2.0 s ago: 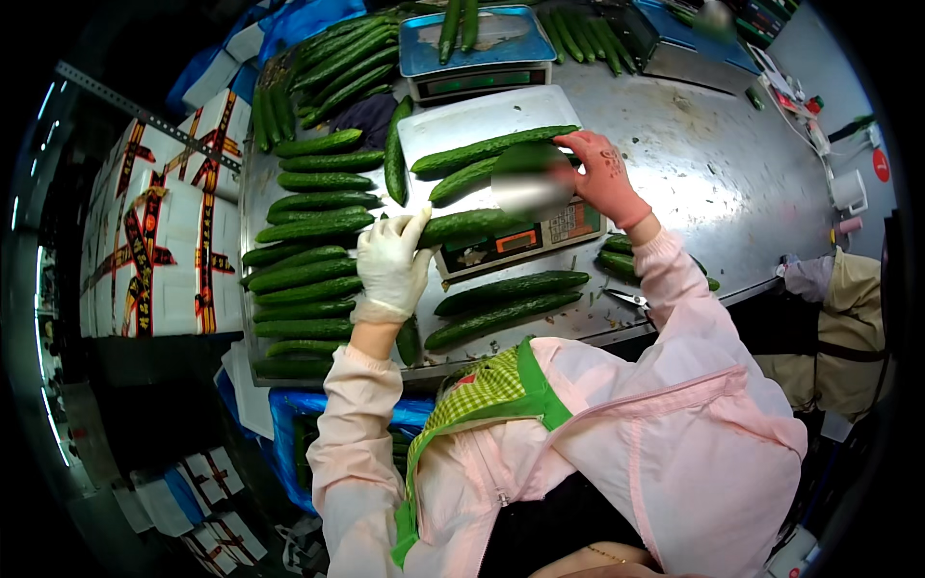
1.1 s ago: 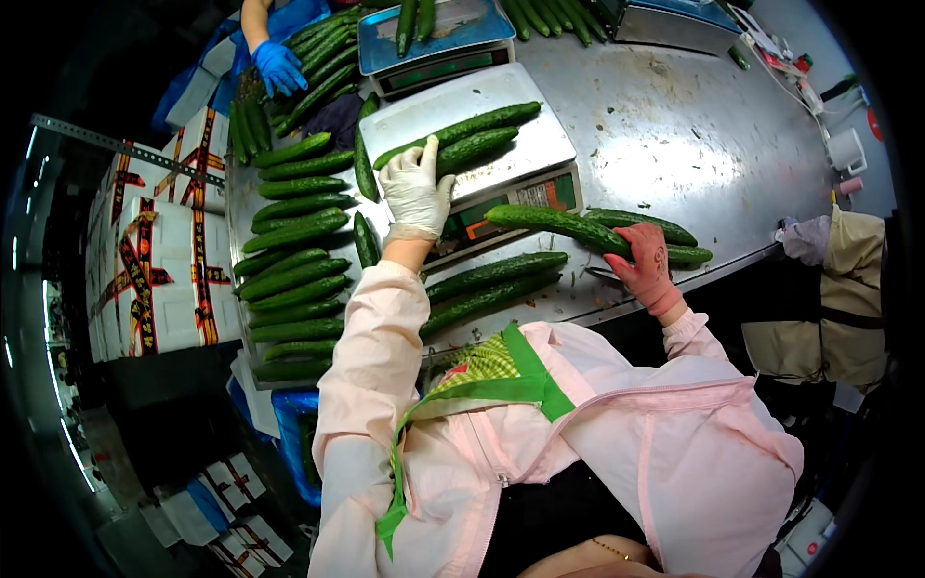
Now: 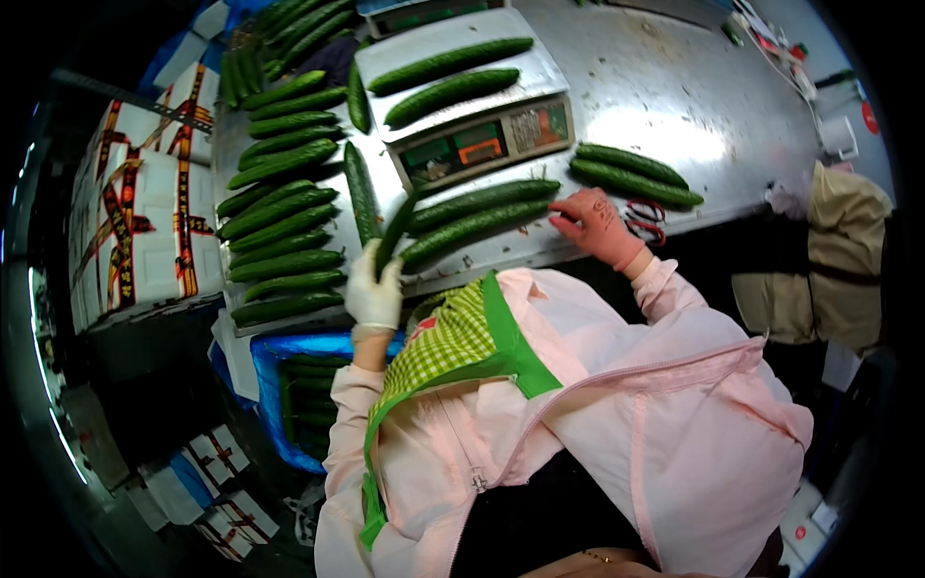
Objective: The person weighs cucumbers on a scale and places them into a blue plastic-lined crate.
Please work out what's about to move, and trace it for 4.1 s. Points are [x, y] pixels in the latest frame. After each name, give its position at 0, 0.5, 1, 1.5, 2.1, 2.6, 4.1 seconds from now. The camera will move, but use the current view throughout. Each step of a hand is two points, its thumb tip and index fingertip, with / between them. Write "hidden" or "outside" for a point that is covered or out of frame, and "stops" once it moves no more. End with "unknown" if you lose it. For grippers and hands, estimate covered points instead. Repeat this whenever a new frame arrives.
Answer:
short curved cucumber: [451, 92] [451, 92] [451, 92] [451, 92] [451, 92] [451, 92] [506, 193]
slender cucumber: [393, 236] [328, 211] [347, 193] [350, 190] [350, 203] stops
long thick cucumber: [282, 163] [282, 163] [282, 163] [282, 163] [282, 163] [274, 154] [454, 92]
left hand: [396, 262]/[377, 242] [340, 240]/[324, 228] [391, 231]/[336, 220] [390, 228]/[347, 213] [392, 230]/[355, 212] [371, 230]/[312, 226] [421, 129]/[401, 95]
right hand: [555, 223]/[556, 213] [554, 246]/[557, 222] [541, 213]/[546, 197] [437, 192]/[423, 167] [306, 127]/[331, 110] [300, 169]/[336, 150] [542, 202]/[535, 170]

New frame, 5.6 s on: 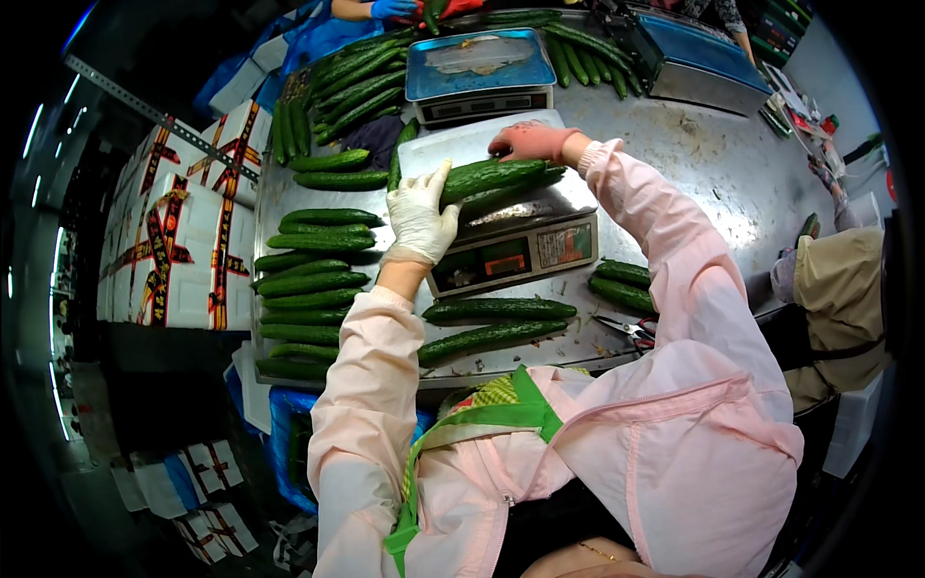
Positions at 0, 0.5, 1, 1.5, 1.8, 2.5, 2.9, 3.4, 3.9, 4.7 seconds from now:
long dark cucumber: [491, 165] [520, 97] [604, 169] [505, 356] [496, 365] [505, 312] [460, 276] [373, 280] [381, 292] [336, 432]
long thick cucumber: [500, 194] [500, 194] [500, 194] [500, 194] [500, 194] [500, 194] [500, 194] [500, 194] [480, 200] [294, 272]
left hand: [456, 206]/[450, 164] [448, 186]/[448, 157] [410, 160]/[409, 151] [485, 351]/[501, 326] [480, 371]/[488, 353] [491, 336]/[474, 307] [449, 302]/[429, 271] [370, 309]/[348, 295] [384, 312]/[364, 293] [328, 437]/[333, 417]
right hand: [496, 164]/[492, 149] [553, 117]/[556, 104] [633, 219]/[636, 202] [523, 367]/[522, 345] [514, 378]/[515, 356] [511, 165]/[503, 134] [487, 174]/[471, 155] [491, 143]/[485, 137] [526, 205]/[503, 171] [326, 280]/[323, 257]

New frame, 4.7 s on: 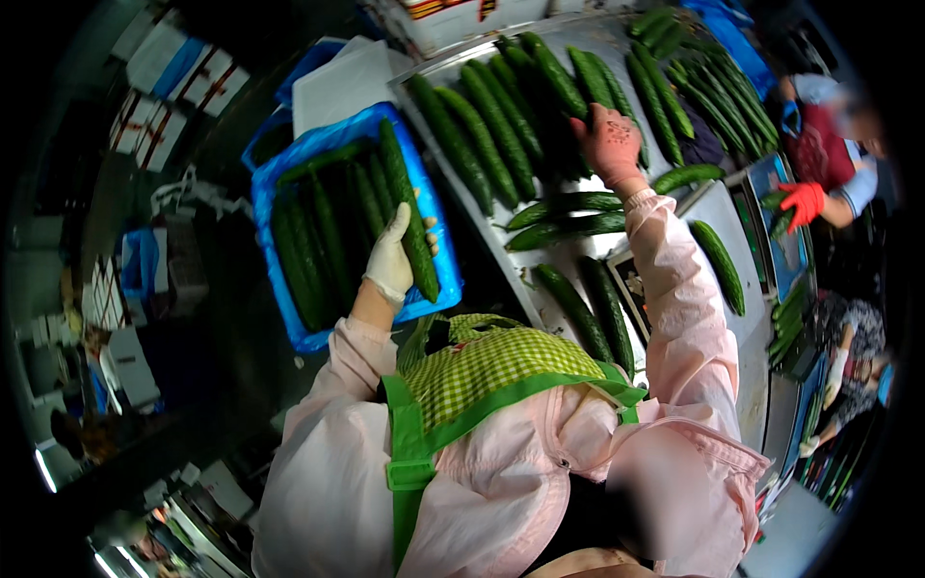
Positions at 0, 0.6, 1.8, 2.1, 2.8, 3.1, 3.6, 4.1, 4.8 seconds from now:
long thick cucumber: [564, 90] [569, 201] [595, 299] [586, 298] [593, 317] stops
long straight cucumber: [499, 127] [499, 127] [499, 127] [499, 127] [524, 113] [529, 102] [664, 210] [711, 285] [723, 303]
left hand: [399, 205]/[417, 194] [529, 260]/[541, 255] [456, 117]/[468, 98] [466, 69]/[458, 59] [490, 50]/[491, 52] [498, 35]/[500, 17] [629, 143]/[634, 123] [683, 230]/[684, 216] [574, 292]/[586, 276]
right hand: [573, 131]/[591, 120] [545, 221]/[546, 208] [613, 318]/[624, 304] [603, 314]/[617, 300] [595, 300]/[612, 284] [600, 267]/[639, 239] [654, 263]/[686, 237] [703, 309]/[725, 290] [716, 434]/[723, 431]

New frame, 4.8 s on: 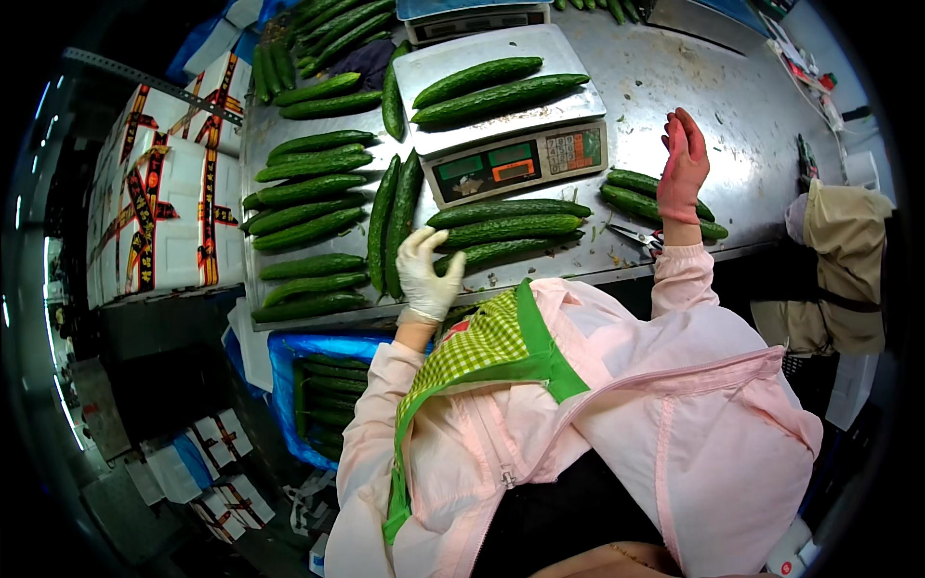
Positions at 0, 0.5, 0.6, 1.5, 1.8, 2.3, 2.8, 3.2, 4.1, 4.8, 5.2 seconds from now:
short curved cucumber: [477, 77] [477, 77] [477, 77] [492, 94] [517, 109] [538, 137] [553, 107] [594, 71] [658, 78] [672, 75] [672, 75]
long straight cucumber: [500, 98] [500, 98] [500, 98] [521, 104] [542, 99] [566, 122] [584, 114] [620, 92] [660, 68] [660, 81] [660, 81]
left hand: [460, 254]/[445, 240] [508, 266]/[490, 207] [509, 266]/[491, 209] [492, 229]/[459, 192] [444, 150]/[456, 149] [437, 67]/[448, 69] [573, 120]/[545, 111] [633, 183]/[615, 191] [443, 263]/[439, 276] [437, 291]/[419, 267] [452, 289]/[445, 259]
right hand: [677, 123]/[679, 111] [578, 124]/[609, 59] [542, 130]/[524, 42] [489, 104]/[482, 111] [539, 69]/[472, 113] [565, 98]/[500, 151] [575, 82]/[522, 98] [611, 60]/[580, 67] [657, 74]/[658, 63] [614, 181]/[602, 168] [564, 247]/[571, 207]

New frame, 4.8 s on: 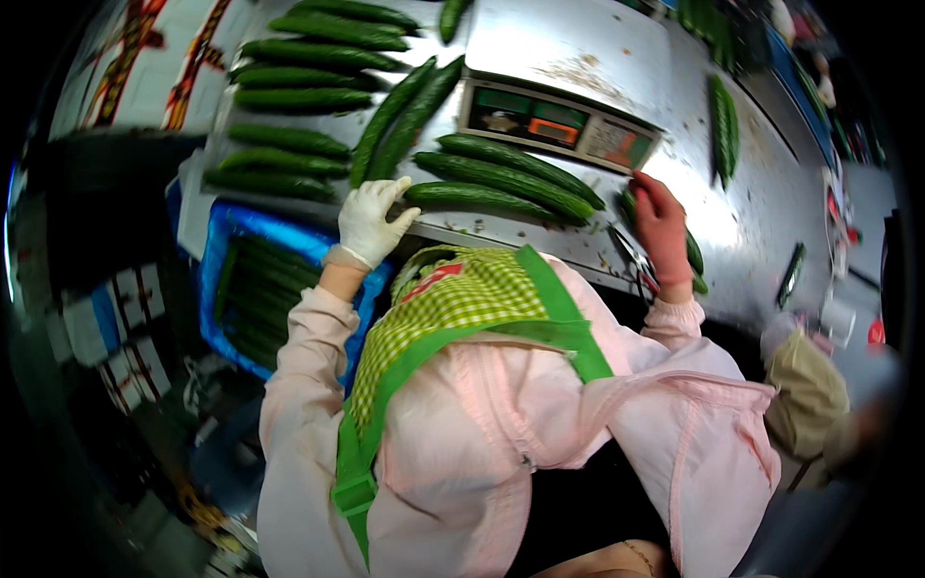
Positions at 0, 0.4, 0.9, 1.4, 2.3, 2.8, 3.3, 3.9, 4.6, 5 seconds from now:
long thick cucumber: [506, 182] [506, 182] [503, 211] [299, 147] [333, 141] [453, 55] [547, 54] [581, 64] [584, 51] [584, 51]
long curved cucumber: [481, 198] [481, 198] [481, 198] [481, 198] [585, 82] [574, 34] [593, 35] stops
left hand: [415, 212]/[407, 180] [429, 214]/[436, 182] [456, 227]/[464, 177] [321, 127]/[323, 120] [285, 115]/[331, 94] [469, 68]/[464, 54] [559, 57]/[556, 41] [492, 21]/[486, 12] [500, 194]/[518, 157] [495, 202]/[507, 174]
right hand: [641, 193]/[635, 175] [560, 224]/[585, 191] [544, 246]/[561, 237] [598, 207]/[603, 190] [603, 118]/[615, 102] [576, 44]/[576, 19] [602, 133]/[614, 84] [616, 98]/[621, 66] [673, 170]/[683, 156] [539, 222]/[543, 189]

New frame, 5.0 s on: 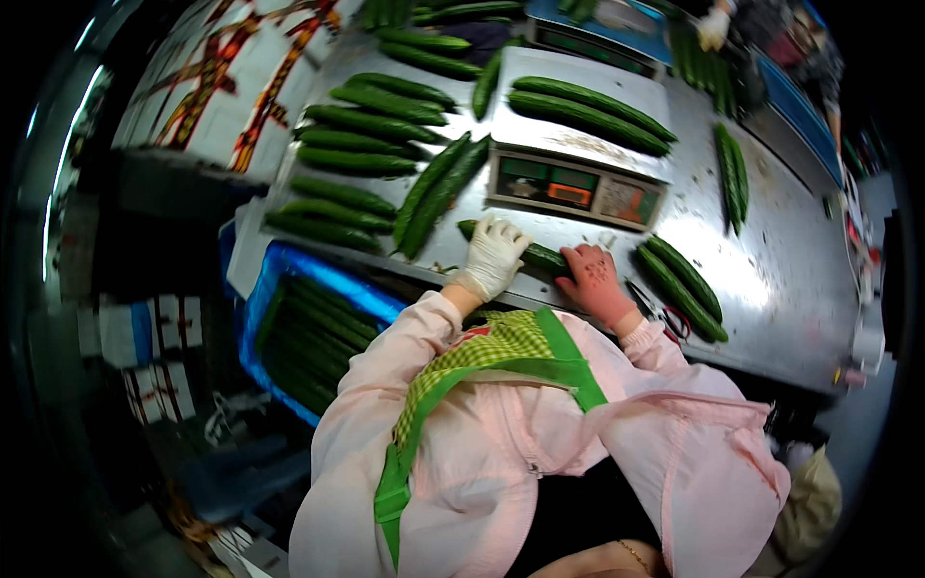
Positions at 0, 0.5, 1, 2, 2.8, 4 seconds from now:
bunch of stemmed cucumbers: hidden hidden [298, 389] [298, 389] [298, 389] [306, 372]
left hand: [520, 264]/[529, 238] [426, 262]/[413, 273] [330, 370]/[316, 368] [313, 313]/[290, 327] [324, 385]/[306, 399] [300, 346]/[274, 352]
right hand: [560, 281]/[562, 250] [554, 268]/[557, 235] [569, 258]/[567, 224] [583, 249]/[581, 217] [582, 248]/[581, 216] [291, 339]/[293, 336]

